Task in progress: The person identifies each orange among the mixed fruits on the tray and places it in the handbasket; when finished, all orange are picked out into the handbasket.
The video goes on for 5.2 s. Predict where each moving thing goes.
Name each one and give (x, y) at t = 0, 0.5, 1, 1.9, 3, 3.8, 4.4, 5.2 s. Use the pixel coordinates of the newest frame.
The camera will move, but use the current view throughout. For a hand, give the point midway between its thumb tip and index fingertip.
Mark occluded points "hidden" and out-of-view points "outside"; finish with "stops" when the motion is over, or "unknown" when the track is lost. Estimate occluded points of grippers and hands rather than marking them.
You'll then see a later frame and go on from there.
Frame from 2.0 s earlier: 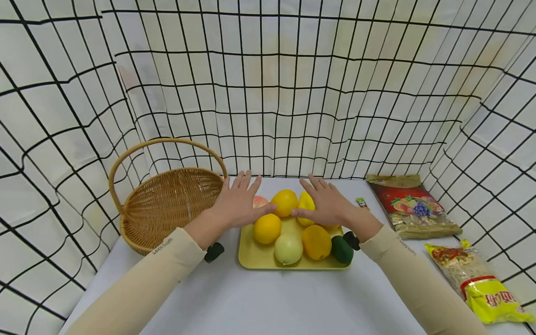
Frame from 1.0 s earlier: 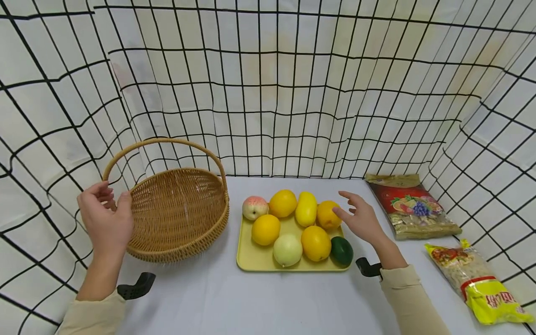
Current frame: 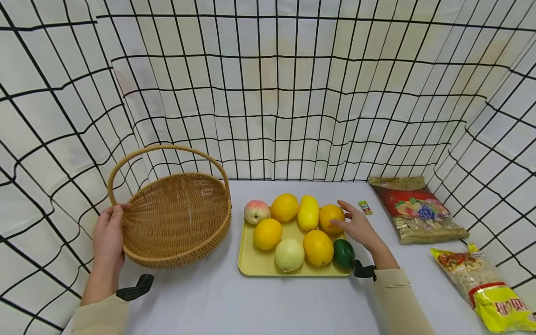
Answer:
wicker handbasket: (175, 218) (179, 218) (179, 219) (179, 218) (188, 218) stops
orange: (332, 219) (332, 220) (330, 219) (338, 212) (299, 210) (265, 212) (241, 207) (216, 206)
left hand: (115, 203) (120, 210) (118, 213) (116, 215) (125, 216) (126, 216) stops
right hand: (322, 210) (322, 213) (319, 214) (328, 205) (291, 203) (260, 207) (238, 199) (213, 199)

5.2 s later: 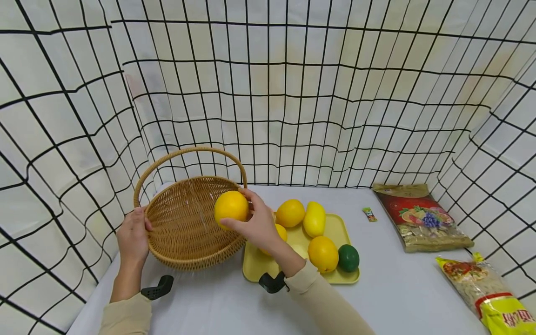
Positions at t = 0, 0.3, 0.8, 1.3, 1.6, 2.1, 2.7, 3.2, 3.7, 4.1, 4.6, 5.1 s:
orange: (231, 210) (221, 215) (209, 235) (205, 242) (201, 232) (219, 223) stops
right hand: (221, 203) (211, 208) (193, 229) (190, 236) (192, 234) (199, 228) (239, 220) (280, 219) (298, 220) (302, 235) (309, 244) (307, 249)

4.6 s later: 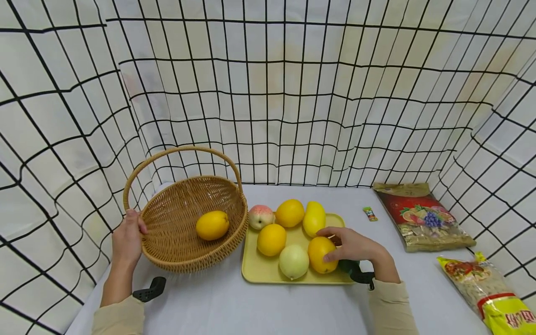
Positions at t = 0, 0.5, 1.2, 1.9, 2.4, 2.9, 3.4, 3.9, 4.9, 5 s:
orange: (322, 255) (321, 255) (319, 228) (307, 214) (297, 212) (275, 213) (255, 213) (242, 215) (227, 231) (227, 236)
right hand: (309, 245) (307, 249) (306, 223) (296, 209) (286, 207) (265, 207) (248, 207) (233, 210) (215, 227) (216, 226)

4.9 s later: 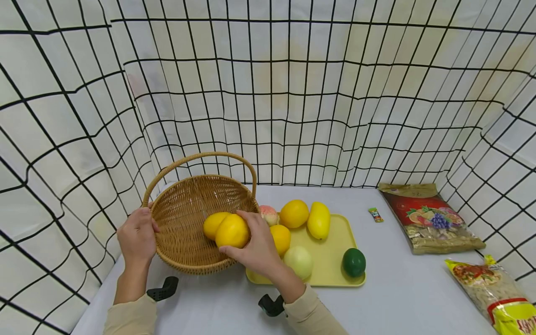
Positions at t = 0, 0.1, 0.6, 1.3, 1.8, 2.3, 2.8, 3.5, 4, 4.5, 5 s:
orange: (232, 233) (232, 237) (201, 239) stops
orange: (280, 239) (280, 239) (280, 239) (280, 239) (274, 242) (273, 242) (275, 242) (276, 233) (278, 219) (270, 216) (256, 217)
right hand: (219, 228) (221, 227) (233, 218) (268, 214) (263, 225) (259, 230) (261, 233) (262, 226) (265, 211) (261, 205) (248, 207)

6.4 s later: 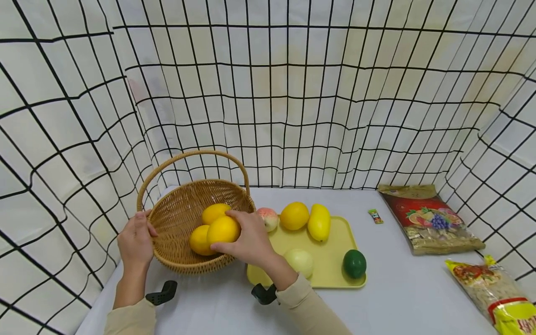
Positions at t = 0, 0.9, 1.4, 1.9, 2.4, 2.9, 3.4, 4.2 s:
right hand: (210, 227) (233, 215) (264, 201) (281, 196) (289, 198) (286, 204) (284, 207) (281, 214)

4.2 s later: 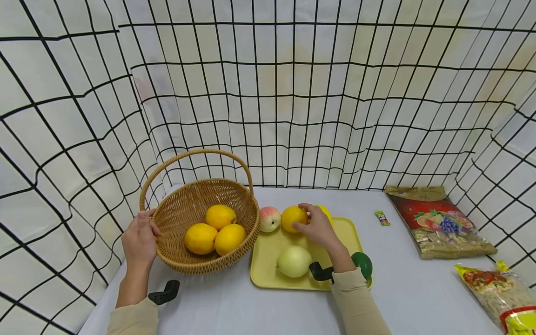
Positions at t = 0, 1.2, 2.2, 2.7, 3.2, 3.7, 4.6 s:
orange: (294, 220) (294, 221) (273, 211) (256, 215) (238, 220) (225, 235) (195, 251)
right hand: (286, 214) (283, 216) (263, 207) (247, 212) (226, 216) (217, 227) (239, 220)

